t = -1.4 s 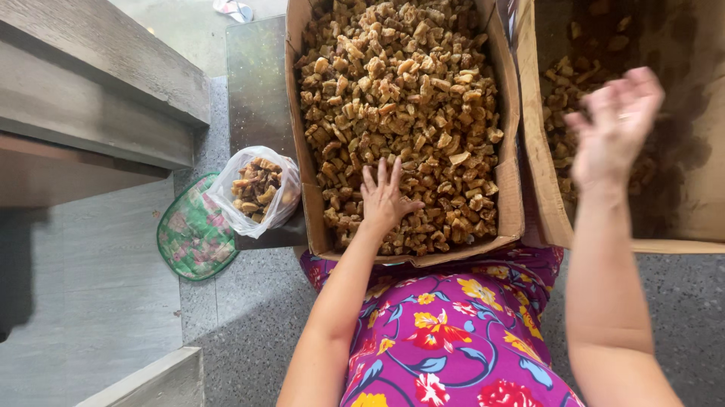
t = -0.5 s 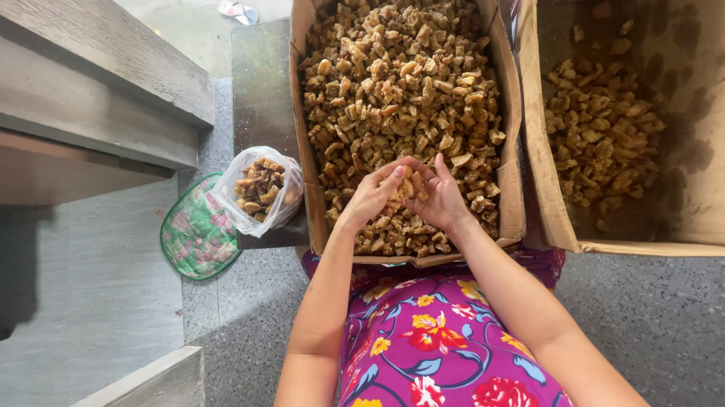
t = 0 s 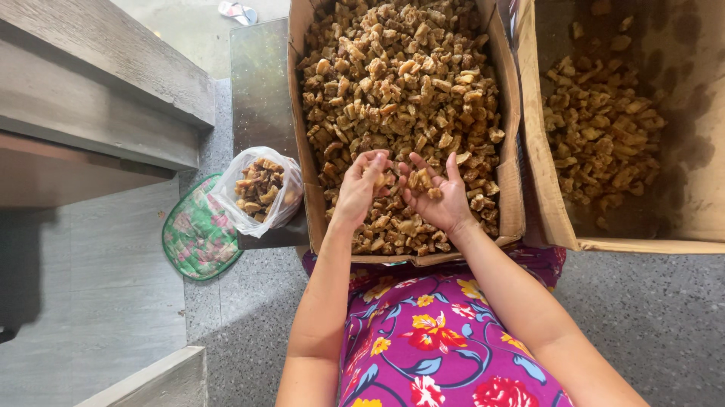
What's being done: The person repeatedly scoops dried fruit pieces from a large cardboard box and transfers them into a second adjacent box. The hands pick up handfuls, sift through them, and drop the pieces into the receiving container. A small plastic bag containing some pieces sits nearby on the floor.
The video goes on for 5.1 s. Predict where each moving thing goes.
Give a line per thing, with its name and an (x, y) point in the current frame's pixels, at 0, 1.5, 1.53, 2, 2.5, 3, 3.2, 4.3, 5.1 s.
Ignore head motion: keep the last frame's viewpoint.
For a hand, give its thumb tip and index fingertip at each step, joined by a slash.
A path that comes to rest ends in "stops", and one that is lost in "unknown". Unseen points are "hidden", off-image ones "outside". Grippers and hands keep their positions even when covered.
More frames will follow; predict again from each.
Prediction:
handful of brown dried fruit pieces: (417, 183) (409, 183) (409, 183) (408, 186) (431, 185) (626, 90) hidden hidden hidden
left hand: (379, 156)/(387, 153) (390, 160)/(399, 170) (393, 162)/(399, 170) (395, 176)/(403, 171) (381, 179)/(379, 161) (370, 238)/(340, 190) (374, 235)/(337, 198) (394, 173)/(402, 160) (372, 156)/(390, 154)
right hand: (458, 150)/(412, 152) (416, 168)/(404, 165) (415, 170)/(403, 167) (418, 172)/(407, 175) (435, 156)/(421, 163) (637, 29)/outside (544, 88)/(572, 49) (426, 165)/(416, 158) (426, 166)/(416, 161)

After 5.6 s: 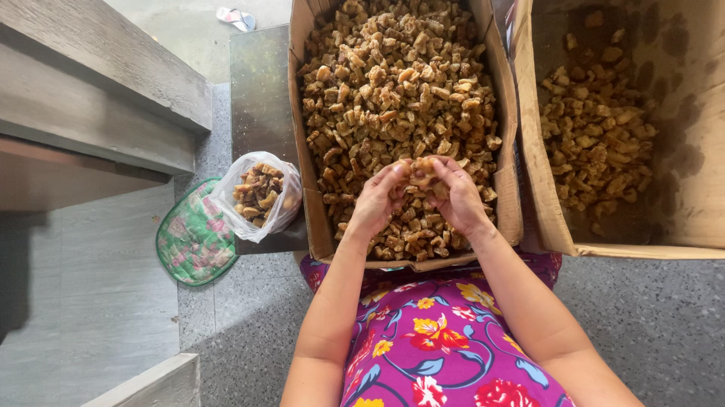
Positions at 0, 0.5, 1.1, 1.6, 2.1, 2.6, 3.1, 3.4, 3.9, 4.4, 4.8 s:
handful of brown dried fruit pieces: (416, 176) (410, 179) (407, 186) (411, 185) (418, 187) (405, 193) (424, 178) (425, 176) (417, 179) (410, 179) (418, 181)
left hand: (397, 165)/(409, 162) (392, 168)/(404, 156) (381, 165)/(397, 168) (401, 169)/(411, 173) (381, 162)/(400, 176) (388, 169)/(402, 161) (405, 171)/(407, 186) (415, 177)/(420, 180) (388, 171)/(391, 174) (405, 174)/(405, 166) (398, 177)/(401, 163)
right hand: (440, 163)/(429, 159) (431, 167)/(426, 171) (421, 180)/(418, 175) (419, 179)/(417, 178) (441, 169)/(434, 169) (407, 183)/(402, 181) (440, 159)/(427, 151) (440, 160)/(426, 153) (438, 159)/(423, 158) (421, 181)/(413, 162) (437, 171)/(424, 158)

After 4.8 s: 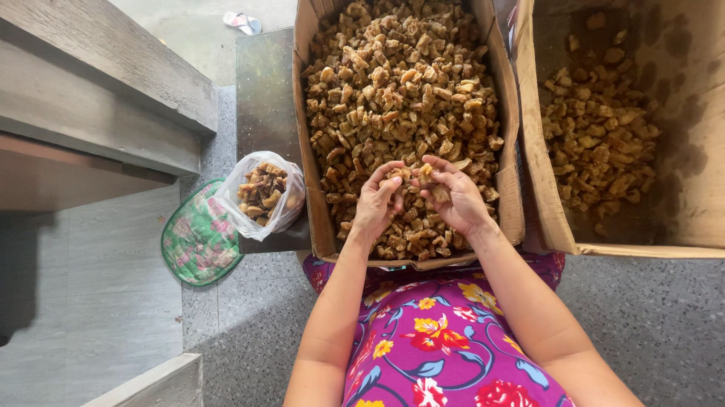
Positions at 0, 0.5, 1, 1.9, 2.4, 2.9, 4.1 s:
handful of brown dried fruit pieces: (419, 181) (427, 181) (434, 186) hidden hidden hidden hidden
left hand: (399, 177)/(402, 163) (400, 176)/(401, 157) (396, 157)/(425, 148) (404, 207)/(401, 191) (402, 179)/(403, 162) (394, 172)/(407, 168) (403, 177)/(409, 169)
right hand: (439, 170)/(425, 158) (468, 153)/(430, 155) (448, 159)/(430, 160) (498, 122)/(496, 113) (423, 175)/(411, 169) (430, 171)/(416, 175) (436, 173)/(422, 170)

